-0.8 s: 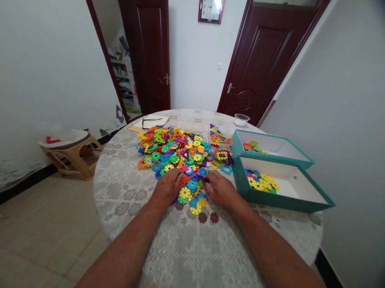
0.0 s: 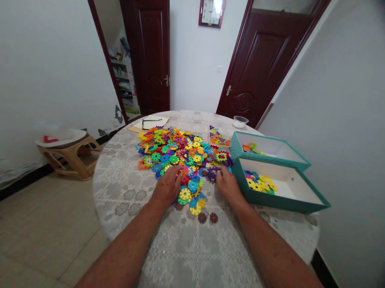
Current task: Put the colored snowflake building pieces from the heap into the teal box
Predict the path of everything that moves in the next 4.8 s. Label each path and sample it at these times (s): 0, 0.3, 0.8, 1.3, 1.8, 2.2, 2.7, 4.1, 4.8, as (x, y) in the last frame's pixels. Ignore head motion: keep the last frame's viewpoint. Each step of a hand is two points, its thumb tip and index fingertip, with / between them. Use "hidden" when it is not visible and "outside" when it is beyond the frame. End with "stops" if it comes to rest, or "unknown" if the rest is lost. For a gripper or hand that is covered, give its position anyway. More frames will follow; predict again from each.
large purple snowflake piece: (212, 174) (210, 176) (199, 179) (177, 172) (181, 175) (181, 175) (185, 180) (185, 182) (193, 180)
large yellow snowflake piece: hidden hidden hidden hidden (206, 179) (206, 181) (199, 178) (191, 184) (193, 185)
left hand: (181, 174)/(184, 170) (182, 175)/(186, 172) (187, 175)/(189, 172) (180, 172)/(179, 161) (183, 175)/(182, 165) (184, 175)/(183, 165) (187, 176)/(187, 169) (191, 188)/(194, 174) (194, 190)/(196, 170)
right hand: (218, 172)/(216, 168) (207, 181)/(212, 170) (198, 187)/(196, 171) (195, 196)/(194, 180) (211, 175)/(208, 179) (205, 185)/(208, 176) (200, 186)/(198, 170) (194, 191)/(190, 174) (195, 190)/(191, 177)

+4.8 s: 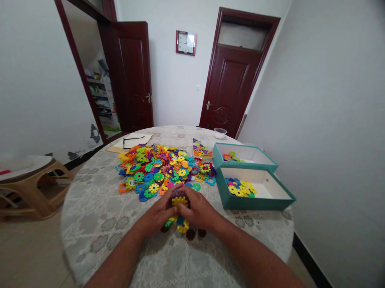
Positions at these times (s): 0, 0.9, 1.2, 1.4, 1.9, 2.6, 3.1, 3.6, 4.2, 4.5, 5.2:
large yellow snowflake piece: (179, 202) (227, 156) hidden hidden hidden hidden hidden hidden hidden hidden hidden
yellow and green snowflake bunch: hidden (168, 223) (168, 223) (168, 223) (168, 223) (168, 223) (168, 223) (168, 223) (168, 223) (168, 223) (173, 212)
left hand: (180, 207)/(181, 186) (157, 194)/(160, 187) (160, 198)/(164, 191) (167, 201)/(166, 196) (171, 208)/(171, 200) (165, 190)/(166, 187) (153, 187)/(152, 182) (168, 194)/(168, 182) (184, 209)/(192, 197) (157, 191)/(161, 182) (146, 195)/(147, 186)
right hand: (182, 207)/(176, 194) (226, 158)/(222, 153) (195, 194)/(189, 192) (194, 202)/(192, 199) (195, 204)/(194, 202) (194, 199)/(191, 198) (190, 216)/(186, 218) (186, 201)/(184, 200) (190, 191)/(185, 197) (184, 206)/(186, 208) (180, 214)/(180, 210)

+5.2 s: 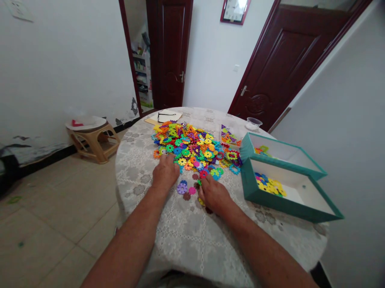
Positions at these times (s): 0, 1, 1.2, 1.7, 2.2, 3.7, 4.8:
yellow and green snowflake bunch: (199, 183) (224, 177) (225, 177) (221, 179) (236, 179) hidden hidden
yellow, purple and green snowflake bunch: hidden hidden hidden hidden hidden (209, 193) (211, 182)
left hand: (174, 163)/(175, 156) (187, 196)/(184, 189) (187, 196)/(186, 189) (203, 174)/(208, 171) (220, 175)/(226, 171) (198, 192)/(204, 185) (203, 183)/(205, 178)
right hand: (201, 188)/(201, 185) (223, 170)/(223, 172) (226, 167)/(223, 168) (224, 166)/(216, 169) (224, 171)/(221, 170) (215, 217)/(211, 202) (210, 186)/(208, 178)

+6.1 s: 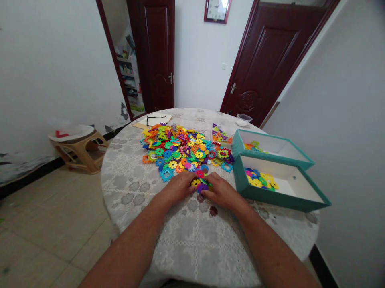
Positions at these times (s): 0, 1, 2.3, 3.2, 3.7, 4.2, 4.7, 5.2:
yellow, purple and green snowflake bunch: (200, 185) (204, 182) (256, 170) (272, 170) hidden hidden hidden hidden
left hand: (197, 187)/(201, 181) (199, 181)/(205, 177) (197, 175)/(197, 174) (197, 174)/(197, 174) (188, 171)/(191, 167) (191, 176)/(194, 168) (193, 177)/(195, 172) (199, 178)/(198, 179)
right hand: (203, 190)/(200, 181) (204, 187)/(199, 178) (249, 172)/(246, 167) (274, 174)/(265, 168) (276, 171)/(268, 165) (210, 185)/(205, 173) (199, 182)/(197, 174) (200, 181)/(196, 173)

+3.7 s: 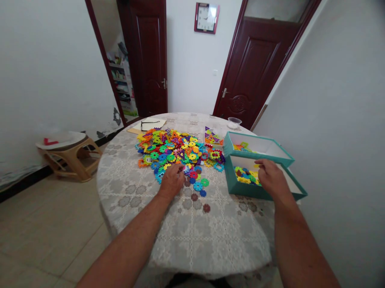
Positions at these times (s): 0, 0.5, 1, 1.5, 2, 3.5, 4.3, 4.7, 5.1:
pink and blue snowflake bunch: (196, 177) (196, 177) (191, 176) (194, 179) (212, 166) hidden hidden hidden hidden
light blue snowflake bunch: hidden hidden hidden hidden (195, 190) (197, 185) (202, 181) (204, 179) (238, 163)
left hand: (182, 172)/(185, 169) (185, 177)/(189, 169) (187, 178)/(189, 173) (193, 179)/(192, 180) (180, 169)/(181, 167) (192, 185)/(193, 181) (190, 184)/(190, 183) (187, 183)/(188, 175) (185, 181)/(188, 172)
right hand: (261, 168)/(254, 163) (203, 185)/(198, 173) (193, 183)/(191, 176) (194, 182)/(190, 174) (211, 168)/(209, 167) (195, 189)/(193, 179) (202, 184)/(200, 182) (206, 180)/(203, 179) (236, 163)/(235, 159)

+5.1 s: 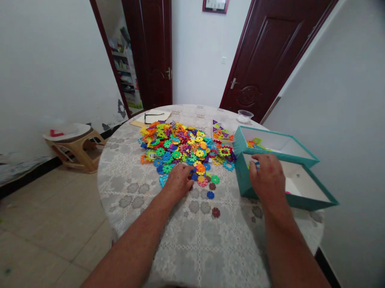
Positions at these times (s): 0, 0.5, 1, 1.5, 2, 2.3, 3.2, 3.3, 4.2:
dark blue snowflake bunch: (194, 175) (194, 175) (196, 175) (200, 179) (206, 177) (235, 162) hidden hidden hidden
small pink snowflake piece: hidden hidden hidden hidden hidden (201, 176) (208, 177) (213, 173) hidden
left hand: (191, 180)/(195, 169) (191, 181)/(192, 166) (192, 181)/(198, 166) (195, 182)/(202, 169) (196, 179)/(201, 169) (198, 185)/(199, 174) (201, 188)/(209, 171) (200, 186)/(206, 169) (186, 176)/(189, 169)
right hand: (252, 163)/(250, 158) (240, 164)/(237, 159) (202, 184)/(200, 175) (202, 185)/(199, 176) (206, 178)/(203, 180) (233, 164)/(230, 161) (206, 179)/(204, 172) (210, 176)/(206, 170) (216, 196)/(210, 184)

